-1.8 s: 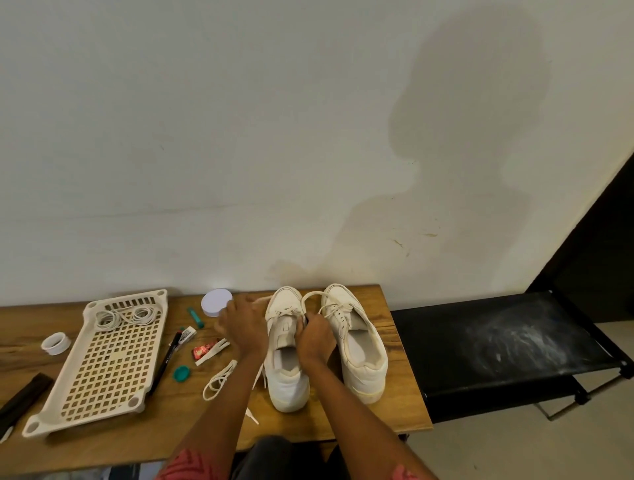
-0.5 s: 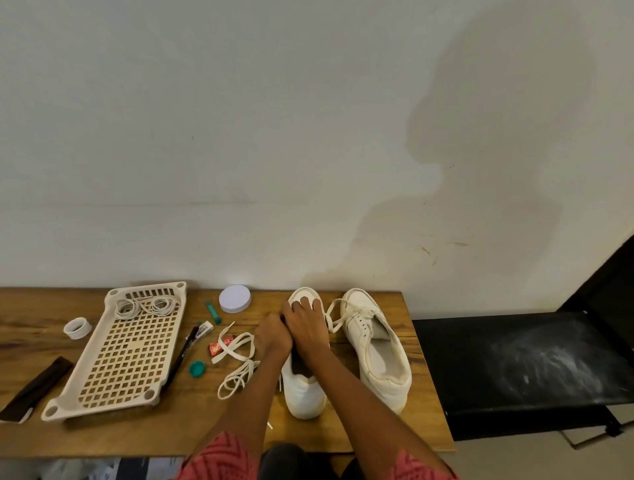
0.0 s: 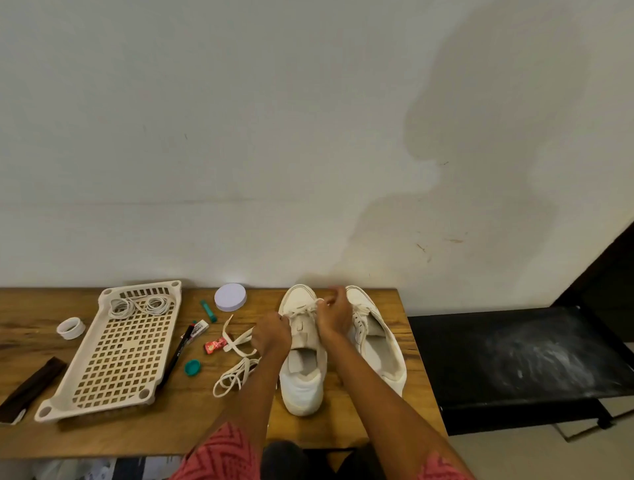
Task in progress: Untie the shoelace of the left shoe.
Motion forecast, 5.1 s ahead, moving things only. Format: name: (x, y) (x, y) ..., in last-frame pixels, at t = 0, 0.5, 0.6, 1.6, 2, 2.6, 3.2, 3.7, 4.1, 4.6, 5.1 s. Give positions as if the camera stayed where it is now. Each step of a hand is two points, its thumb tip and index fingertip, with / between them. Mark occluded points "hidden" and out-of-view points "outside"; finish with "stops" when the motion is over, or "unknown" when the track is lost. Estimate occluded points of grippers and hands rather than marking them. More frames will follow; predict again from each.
white shoelace: (309, 307) (325, 310) (325, 311) (327, 302) (326, 299) (310, 308) (338, 301) (318, 305) (321, 305) (320, 305) (303, 310)
left hand: (284, 314)/(278, 319) (279, 318)/(277, 319) (279, 318)/(277, 319) (281, 315)/(278, 321) (284, 315)/(279, 323) (285, 314)/(279, 323) (285, 311)/(281, 320) (302, 319)/(295, 301) (292, 307)/(285, 294) (313, 306)/(307, 274) (279, 306)/(275, 289)
right hand: (325, 302)/(326, 289) (291, 306)/(290, 303) (291, 307)/(290, 303) (288, 309)/(287, 300) (359, 272)/(372, 257) (317, 294)/(315, 276) (302, 307)/(310, 298) (317, 311)/(319, 308) (317, 311)/(319, 308) (316, 314)/(319, 307) (320, 313)/(323, 305)

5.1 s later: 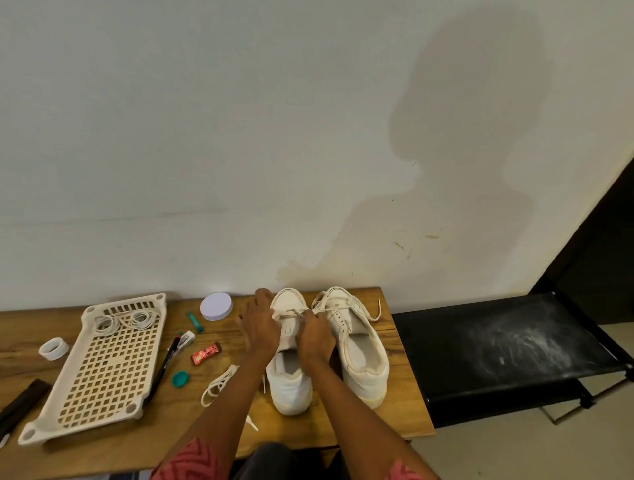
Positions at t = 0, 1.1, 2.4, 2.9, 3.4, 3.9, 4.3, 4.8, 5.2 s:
white shoelace: (287, 314) (303, 311) (293, 312) (243, 326) (227, 332) (219, 332) (218, 331) (218, 332) (280, 311)
left hand: (263, 312)/(258, 295) (298, 319)/(294, 298) (278, 313)/(274, 305) (202, 326)/(176, 328) (280, 311)/(276, 312) (263, 314)/(268, 312) (261, 313)/(267, 314) (265, 314)/(268, 316) (274, 314)/(272, 316)
right hand: (304, 316)/(307, 308) (300, 321)/(305, 309) (303, 321)/(305, 309) (302, 322)/(306, 308) (304, 320)/(307, 308) (280, 315)/(281, 308) (272, 302)/(272, 305) (272, 306)/(271, 297) (291, 295)/(285, 284)

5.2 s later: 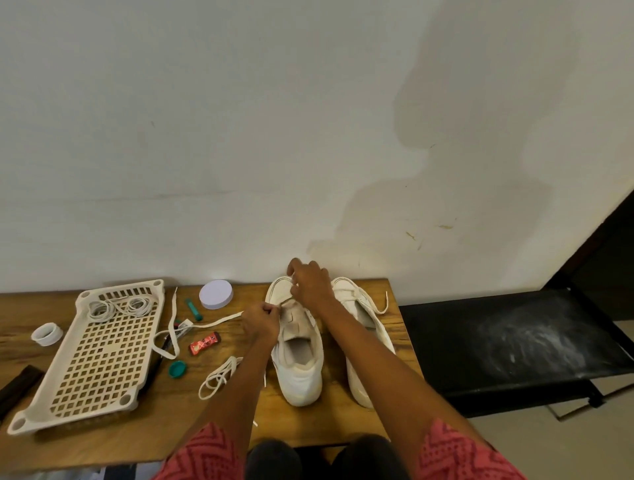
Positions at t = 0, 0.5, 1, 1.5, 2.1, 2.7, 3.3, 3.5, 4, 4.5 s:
white shoelace: (282, 302) (224, 320) (226, 329) (225, 329) (285, 303) (259, 315) (233, 326) (253, 317) (263, 322) (252, 319)
left hand: (276, 305)/(274, 306) (271, 306)/(273, 308) (268, 306)/(272, 308) (273, 307)/(274, 307) (272, 307)/(274, 310) (242, 300)/(240, 308) (194, 319)/(184, 309) (237, 266)/(235, 258) (257, 320)/(259, 318) (229, 313)/(230, 302)
right hand: (295, 285)/(289, 274) (284, 300)/(277, 289) (276, 299)/(276, 291) (282, 298)/(279, 284) (301, 291)/(297, 261) (281, 301)/(272, 288) (282, 306)/(271, 285) (281, 305)/(269, 285) (287, 305)/(280, 290) (283, 308)/(276, 294)

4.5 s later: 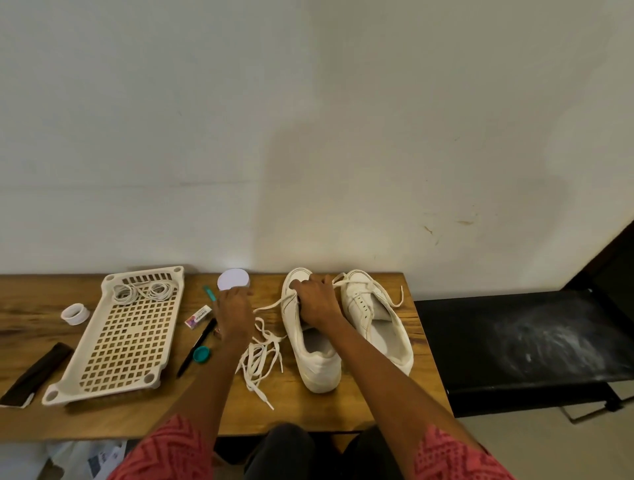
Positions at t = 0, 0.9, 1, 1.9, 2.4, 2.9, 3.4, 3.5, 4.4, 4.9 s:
white shoelace: (269, 307) (253, 324) (328, 289) (334, 283) (330, 282) (331, 283) (331, 278) (338, 272) (350, 281) (353, 281)
left hand: (248, 300)/(248, 289) (292, 296)/(289, 298) (288, 296)/(287, 297) (286, 298)/(284, 302) (293, 300)/(286, 305) (284, 298)/(284, 302) (291, 300)/(285, 305) (290, 300)/(285, 304) (291, 298)/(291, 303) unknown
right hand: (300, 297)/(293, 283) (301, 290)/(300, 281) (292, 287)/(294, 284) (294, 297)/(296, 295) (356, 266)/(352, 260) (296, 305)/(297, 303) (349, 265)/(346, 255) (380, 253)/(376, 245) (309, 294)/(309, 291) (315, 296)/(313, 289)

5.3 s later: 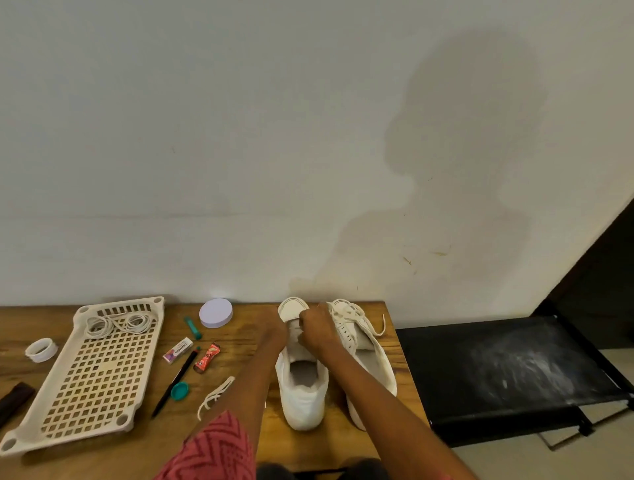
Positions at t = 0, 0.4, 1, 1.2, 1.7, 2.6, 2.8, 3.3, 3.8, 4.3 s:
white shoelace: (345, 312) (345, 312) (314, 312) (292, 311) (269, 320) (278, 299) (269, 285) (277, 330) (292, 318) (260, 320)
right hand: (305, 323)/(302, 324) (302, 314)/(310, 315) (311, 314)/(314, 322) (317, 316)/(316, 320) (320, 315)/(324, 318) (318, 321)/(319, 317) (318, 320)/(319, 316) (315, 318)/(319, 314) (309, 324)/(316, 306) (312, 321)/(313, 315)

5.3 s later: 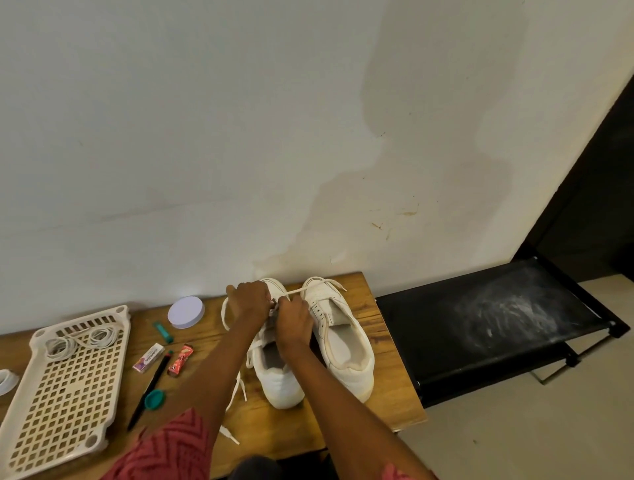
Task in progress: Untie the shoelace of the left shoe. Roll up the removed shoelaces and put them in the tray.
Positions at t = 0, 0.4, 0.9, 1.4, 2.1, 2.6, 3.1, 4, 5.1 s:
white sneaker: (274, 348) (273, 345) (273, 347) (272, 347) (272, 347) (272, 347) (273, 348) (273, 348) (255, 413)
white shoelace: (226, 313) (234, 337) (213, 320) (207, 336) (216, 334) (218, 337) (219, 339) (220, 337) (196, 240)
left hand: (265, 292)/(264, 298) (216, 291)/(210, 292) (269, 293)/(265, 291) (238, 298)/(233, 298) (264, 295)/(268, 295) (261, 300)/(257, 303) (253, 305)/(250, 308) (259, 302)/(259, 301) (210, 164)/(206, 147)
right hand: (282, 306)/(283, 299) (287, 308)/(285, 301) (281, 307)/(282, 302) (285, 307)/(282, 302) (280, 305)/(279, 303) (280, 304)/(281, 302) (277, 304)/(280, 302) (284, 302)/(284, 300) (200, 205)/(196, 210)

